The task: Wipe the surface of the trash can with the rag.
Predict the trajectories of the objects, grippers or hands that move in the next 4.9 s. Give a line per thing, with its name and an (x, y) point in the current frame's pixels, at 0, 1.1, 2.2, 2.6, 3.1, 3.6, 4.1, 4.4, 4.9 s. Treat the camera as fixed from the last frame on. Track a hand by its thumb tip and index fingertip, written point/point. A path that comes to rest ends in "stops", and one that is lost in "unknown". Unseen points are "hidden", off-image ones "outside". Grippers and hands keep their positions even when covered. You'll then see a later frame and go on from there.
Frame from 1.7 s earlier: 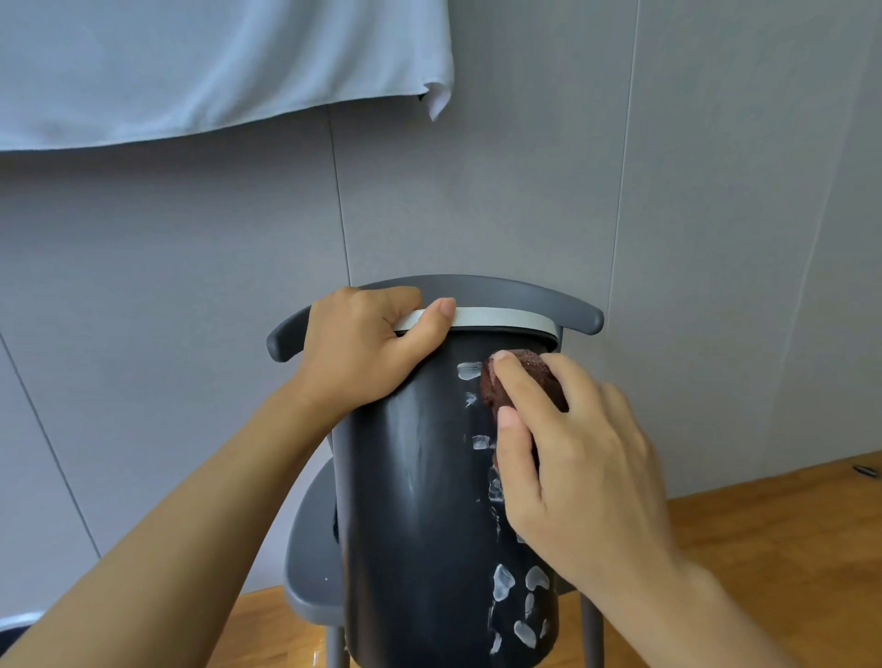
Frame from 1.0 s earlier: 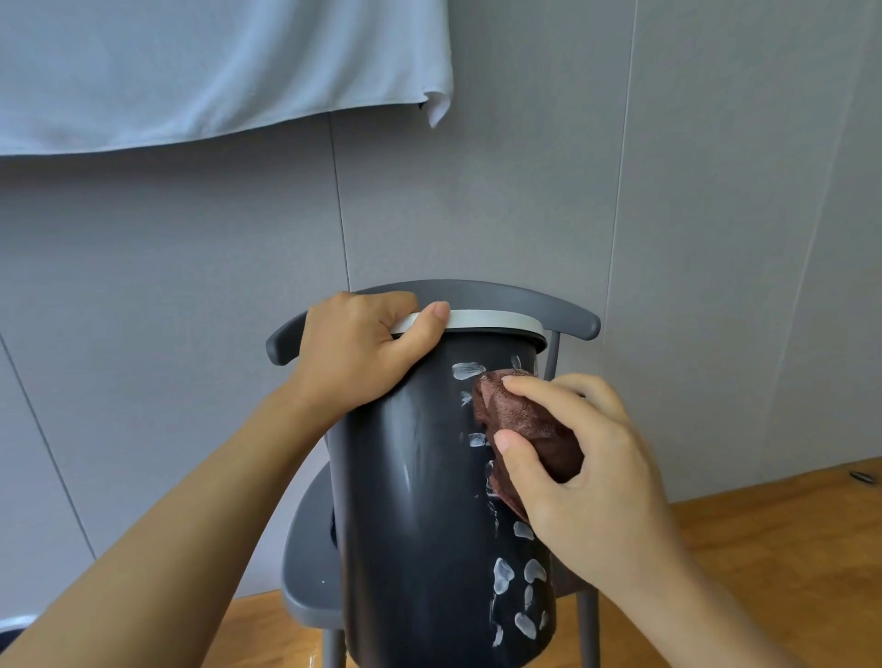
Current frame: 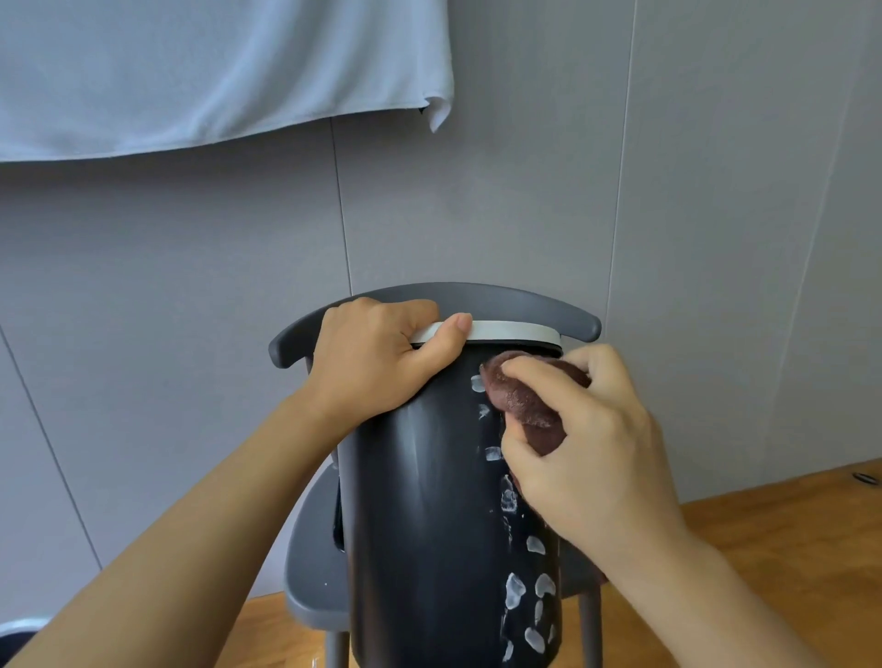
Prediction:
black trash can with light rim: (449, 499) (449, 498) (449, 507) (448, 504) (439, 486) (444, 483) (437, 473) (435, 471) (444, 471)
brown rag: (529, 397) (516, 396) (522, 432) (525, 464) (525, 496) (533, 514) (553, 555) (552, 612) (554, 650)
left hand: (456, 314)/(397, 348) (459, 312)/(400, 348) (461, 317)/(399, 350) (466, 315)/(402, 349) (438, 306)/(380, 341) (447, 308)/(386, 341) (440, 302)/(379, 337) (430, 302)/(372, 336) (458, 318)/(379, 336)
right hand: (513, 424)/(508, 372) (484, 411)/(492, 364) (489, 402)/(480, 368) (491, 441)/(477, 412) (495, 468)/(479, 435) (501, 485)/(491, 442) (519, 522)/(500, 491) (516, 610)/(491, 572) (511, 647)/(493, 614)

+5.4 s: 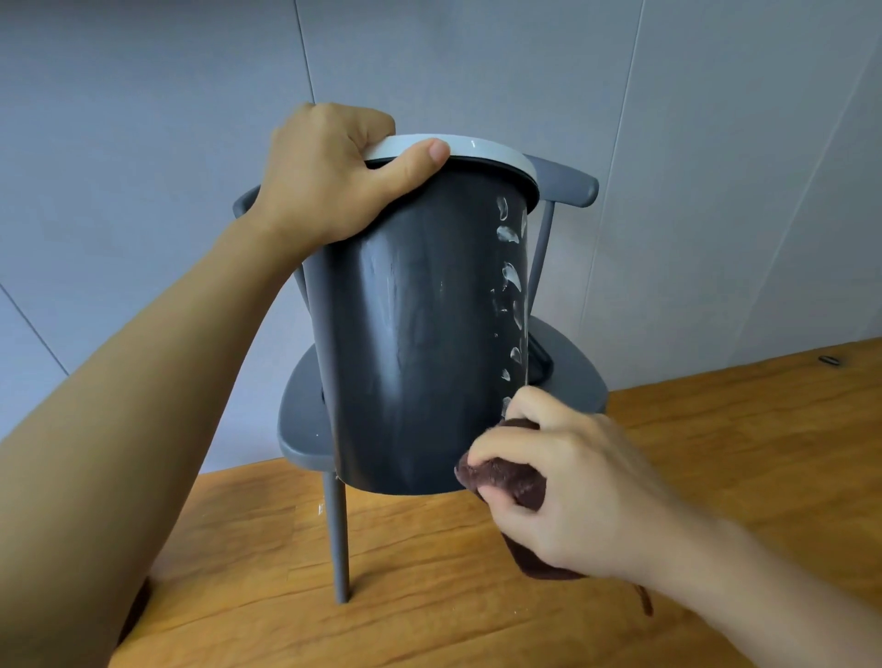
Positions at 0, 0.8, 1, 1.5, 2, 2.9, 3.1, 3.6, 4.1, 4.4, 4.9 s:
black trash can with light rim: (419, 314) (416, 311) (415, 309) (413, 310) (402, 315) (427, 334) (429, 340) (430, 334) (432, 335) (429, 335) (425, 334)
brown rag: (517, 490) (507, 525) (521, 484) (542, 493) (567, 408) (531, 295) (514, 259) (519, 270) (513, 266) (533, 273) (519, 298)
left hand: (434, 140)/(344, 165) (430, 137)/(339, 169) (428, 137)/(340, 171) (422, 136)/(334, 168) (372, 141)/(387, 143) (439, 141)/(364, 174) (438, 131)/(380, 183) (431, 122)/(381, 177) (440, 124)/(383, 173) (428, 122)/(371, 177) (424, 124)/(368, 176)
right hand: (482, 487)/(466, 465) (472, 523)/(453, 505) (491, 454)/(472, 426) (507, 467)/(487, 441) (539, 359)/(529, 334) (524, 241)/(520, 208) (491, 212)/(492, 179) (507, 212)/(504, 190) (488, 226)/(485, 203) (512, 223)/(506, 198) (497, 259)/(499, 227)

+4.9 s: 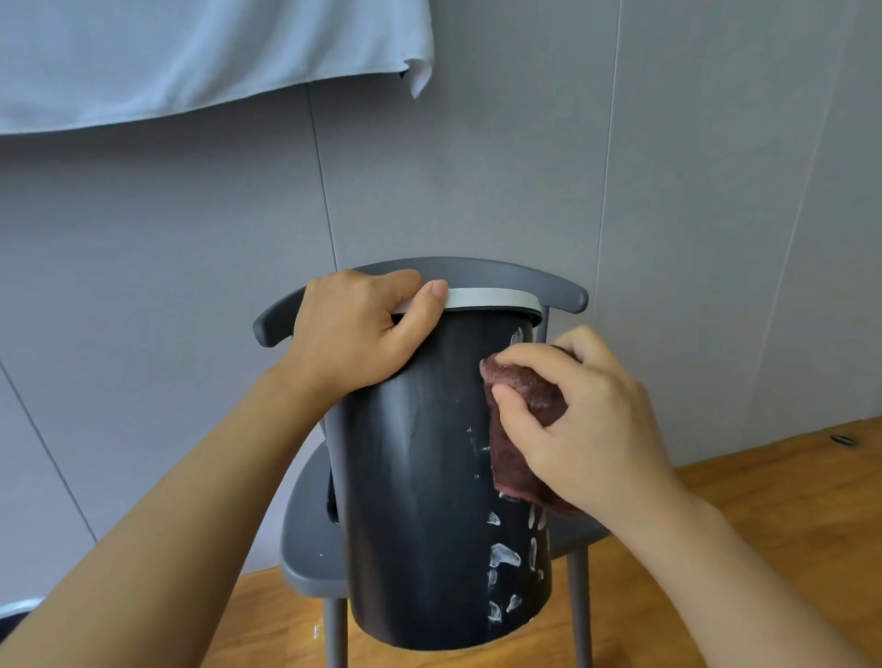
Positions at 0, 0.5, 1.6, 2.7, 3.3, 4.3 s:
black trash can with light rim: (436, 466) (444, 468) (437, 456) (430, 445) stops
brown rag: (524, 427) (507, 423) (502, 460) (511, 460) (506, 402) (512, 466)
left hand: (431, 279)/(382, 318) (454, 281)/(402, 319) (437, 276)/(387, 313) (425, 273)/(375, 309) (423, 275)/(376, 314) (414, 273)/(369, 312)
right hand: (501, 391)/(501, 360) (480, 403)/(479, 367) (468, 421)/(464, 392) (488, 491)/(486, 406) (471, 429)/(505, 354) (495, 482)/(485, 420)

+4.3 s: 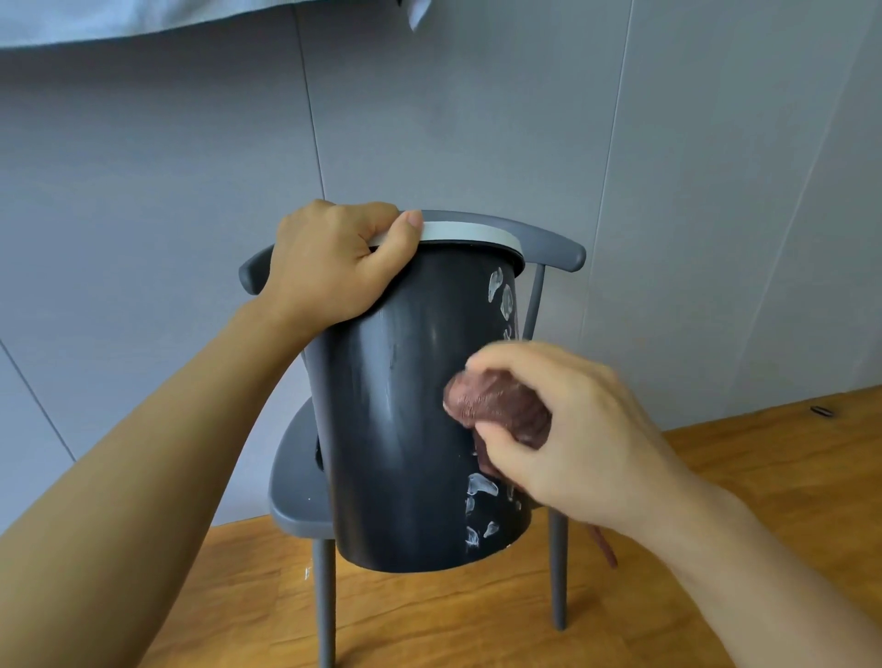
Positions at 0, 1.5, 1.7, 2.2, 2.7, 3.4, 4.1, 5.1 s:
black trash can with light rim: (416, 394) (424, 390) (418, 385) (415, 385) (415, 381) (416, 385) (410, 391) (398, 408)
brown rag: (499, 410) (506, 539) (516, 472) (510, 519) (506, 591) (501, 530) (577, 470) (569, 402)
left hand: (405, 211)/(357, 251) (422, 213)/(367, 246) (429, 219)/(354, 251) (431, 224)/(347, 251) (432, 221)/(349, 247) (431, 224)/(347, 248) (400, 225)/(388, 247) (409, 216)/(355, 251)
right hand: (481, 425)/(473, 364) (482, 548)/(469, 520) (497, 459)/(490, 418) (484, 520)/(472, 487) (481, 609)/(462, 587) (473, 527)/(458, 489) (549, 417)/(537, 392) (559, 339)/(551, 317)

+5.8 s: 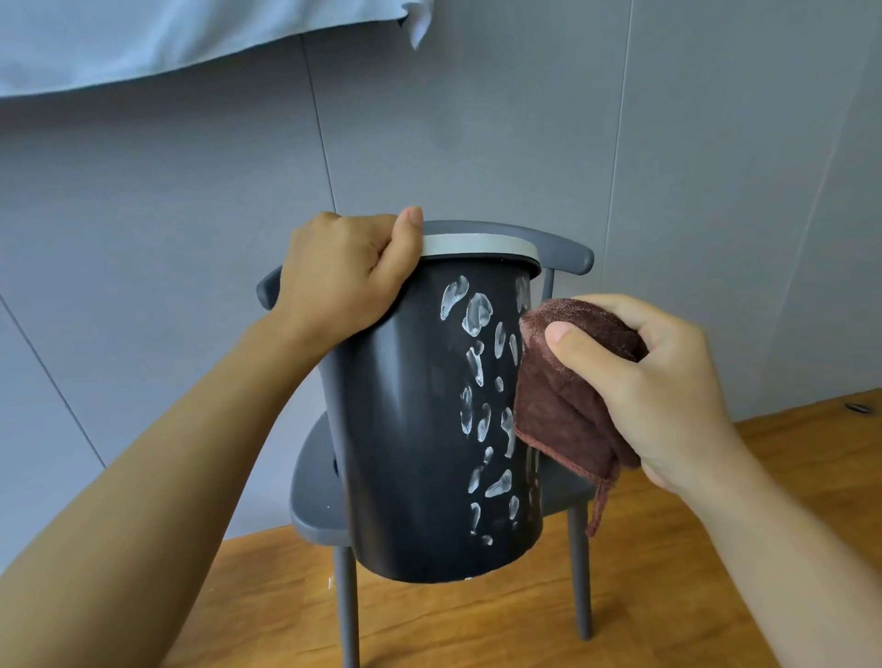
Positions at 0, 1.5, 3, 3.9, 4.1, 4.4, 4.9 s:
brown rag: (571, 388) (492, 342) (496, 367) (511, 350) (499, 412) (498, 350) (494, 449)
left hand: (409, 210)/(363, 263) (438, 223)/(387, 273) (424, 222)/(375, 271) (432, 220)/(384, 270) (418, 217)/(369, 268) (438, 220)/(387, 270) (427, 217)/(376, 267)
right hand: (562, 328)/(556, 304) (479, 349)/(463, 315) (478, 378)/(461, 350) (497, 361)/(492, 318) (481, 422)/(465, 383) (478, 354)/(475, 313) (472, 455)/(453, 443)

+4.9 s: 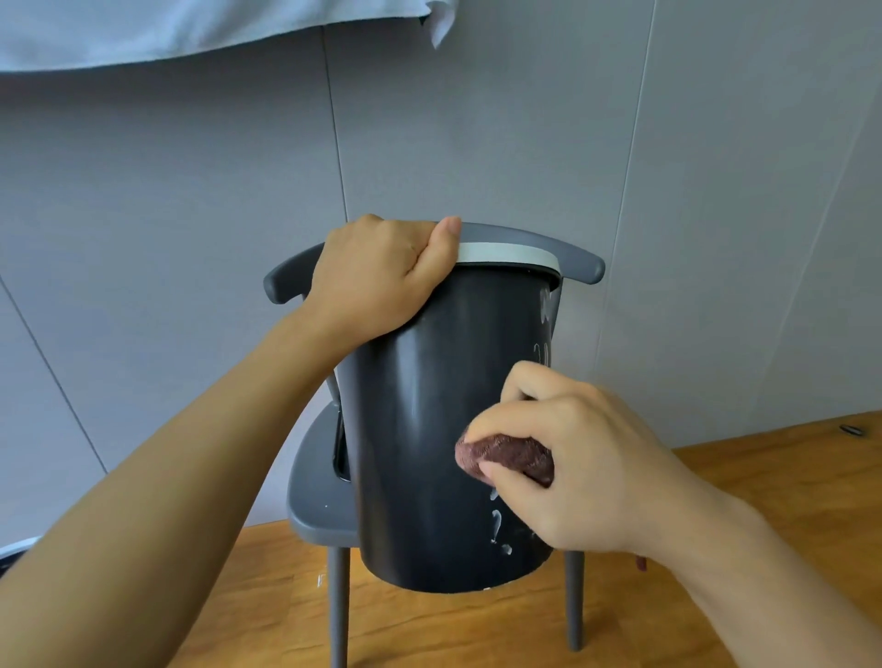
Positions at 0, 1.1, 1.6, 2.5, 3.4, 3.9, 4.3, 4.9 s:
black trash can with light rim: (446, 416) (451, 411) (445, 406) (440, 399) (437, 396) (437, 394) (436, 393) (445, 392)
brown rag: (507, 459) (532, 404) (493, 543) (515, 543) (564, 502) (572, 545) (555, 579) (571, 579)
left hand: (450, 219)/(395, 266) (448, 219)/(396, 264) (434, 218)/(385, 262) (434, 215)/(384, 260) (420, 212)/(375, 255) (421, 213)/(375, 257) (418, 213)/(369, 255) (441, 211)/(389, 255)
right hand: (485, 464)/(465, 450) (512, 386)/(504, 350) (458, 543)/(457, 535) (485, 544)/(475, 525) (537, 481)/(525, 455) (542, 534)/(530, 515) (530, 583)/(520, 562) (541, 588)/(524, 565)

